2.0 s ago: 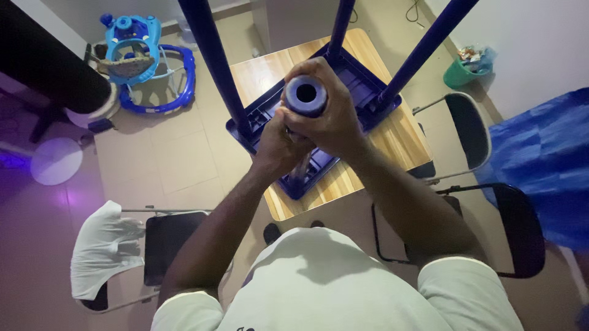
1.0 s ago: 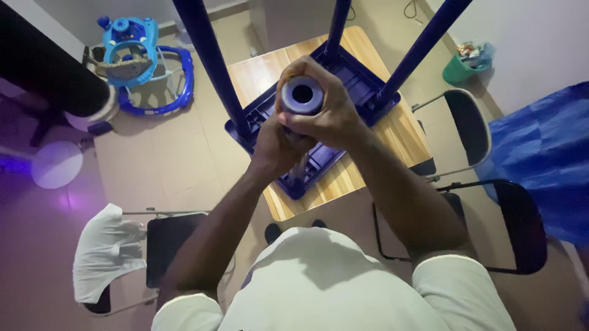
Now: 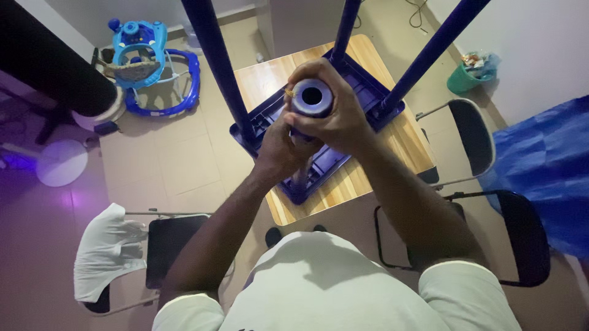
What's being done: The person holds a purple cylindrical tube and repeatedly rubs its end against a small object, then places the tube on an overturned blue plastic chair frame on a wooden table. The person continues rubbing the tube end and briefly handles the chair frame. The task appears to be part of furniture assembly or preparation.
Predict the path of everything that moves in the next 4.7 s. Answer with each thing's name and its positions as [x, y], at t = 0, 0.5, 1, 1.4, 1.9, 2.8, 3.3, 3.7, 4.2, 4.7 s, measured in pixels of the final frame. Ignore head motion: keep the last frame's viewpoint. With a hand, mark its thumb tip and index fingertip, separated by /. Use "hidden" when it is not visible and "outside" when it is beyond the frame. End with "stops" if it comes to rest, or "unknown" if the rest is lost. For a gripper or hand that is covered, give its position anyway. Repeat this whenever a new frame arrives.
left hand: [323, 139]/[312, 112] [326, 137]/[312, 112] [323, 137]/[310, 115] [321, 134]/[308, 110] [322, 133]/[308, 109] [313, 121]/[309, 105] [323, 140]/[308, 114] stops
right hand: [286, 118]/[294, 86] [289, 112]/[300, 80] [286, 111]/[296, 79] [284, 110]/[294, 79] [284, 119]/[289, 86] [280, 126]/[282, 95] [285, 115]/[293, 79] [285, 117]/[292, 81] [285, 111]/[294, 80] [281, 119]/[289, 91]

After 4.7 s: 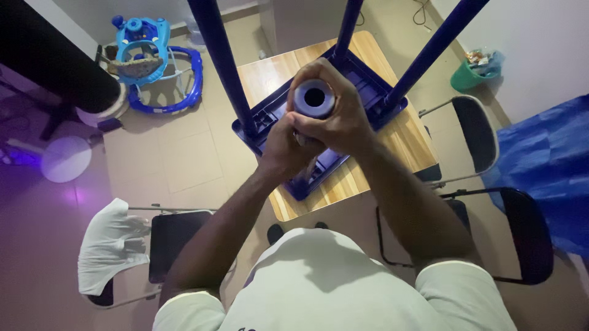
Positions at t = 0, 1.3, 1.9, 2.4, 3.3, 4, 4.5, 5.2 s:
left hand: [327, 141]/[316, 114] [326, 138]/[316, 115] [328, 137]/[312, 111] [327, 142]/[309, 101] [326, 137]/[311, 103] [325, 135]/[312, 110] [323, 134]/[312, 109] [325, 134]/[310, 106]

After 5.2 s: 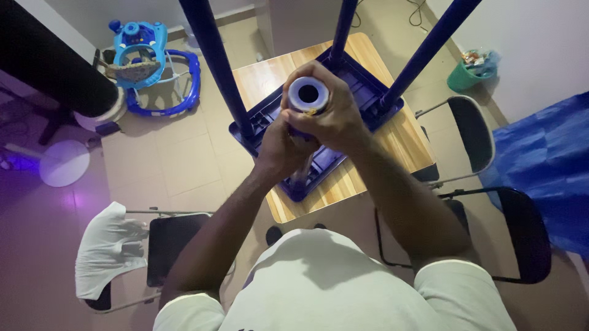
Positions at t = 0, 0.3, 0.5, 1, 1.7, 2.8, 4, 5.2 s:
left hand: [323, 137]/[308, 110] [322, 138]/[307, 113] [322, 139]/[310, 114] [323, 137]/[308, 113] [325, 143]/[313, 117] [325, 144]/[314, 117] [323, 146]/[314, 124] [326, 141]/[313, 116]
right hand: [283, 114]/[289, 88] [287, 104]/[299, 80] [283, 126]/[285, 97] [288, 114]/[295, 83] [287, 130]/[286, 97] [285, 125]/[289, 97] [281, 117]/[292, 87] [290, 117]/[299, 90]

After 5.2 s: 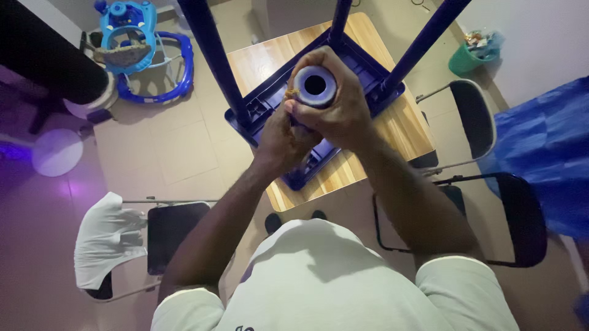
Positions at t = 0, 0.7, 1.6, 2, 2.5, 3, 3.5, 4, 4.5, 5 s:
right hand: [289, 104]/[298, 75] [290, 100]/[301, 68] [288, 103]/[298, 73] [289, 99]/[300, 70] [282, 121]/[286, 90] [283, 114]/[289, 74] [289, 102]/[297, 67] [288, 121]/[288, 86] [282, 124]/[283, 91] [284, 105]/[293, 73]

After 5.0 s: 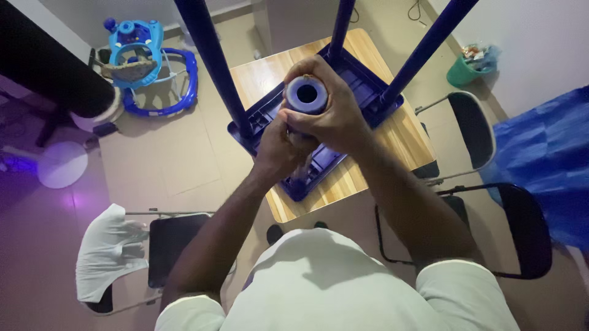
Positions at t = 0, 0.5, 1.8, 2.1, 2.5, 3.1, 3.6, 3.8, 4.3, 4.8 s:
right hand: [283, 111]/[291, 81] [286, 110]/[297, 79] [283, 126]/[285, 95] [282, 118]/[288, 90] [284, 111]/[292, 83] [285, 111]/[291, 83] [289, 98]/[299, 71] [283, 125]/[285, 93] [285, 116]/[288, 84] [287, 108]/[298, 77]

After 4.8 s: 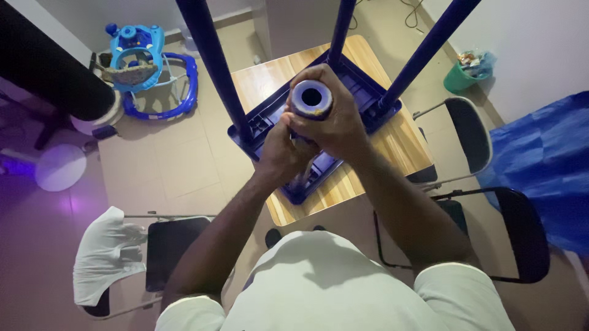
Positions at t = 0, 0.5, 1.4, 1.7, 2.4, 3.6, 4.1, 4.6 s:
right hand: [288, 114]/[300, 84] [288, 116]/[296, 87] [287, 135]/[288, 104] [282, 125]/[292, 89] [283, 119]/[293, 87] [281, 123]/[288, 93] [283, 138]/[283, 106] [284, 120]/[290, 87]

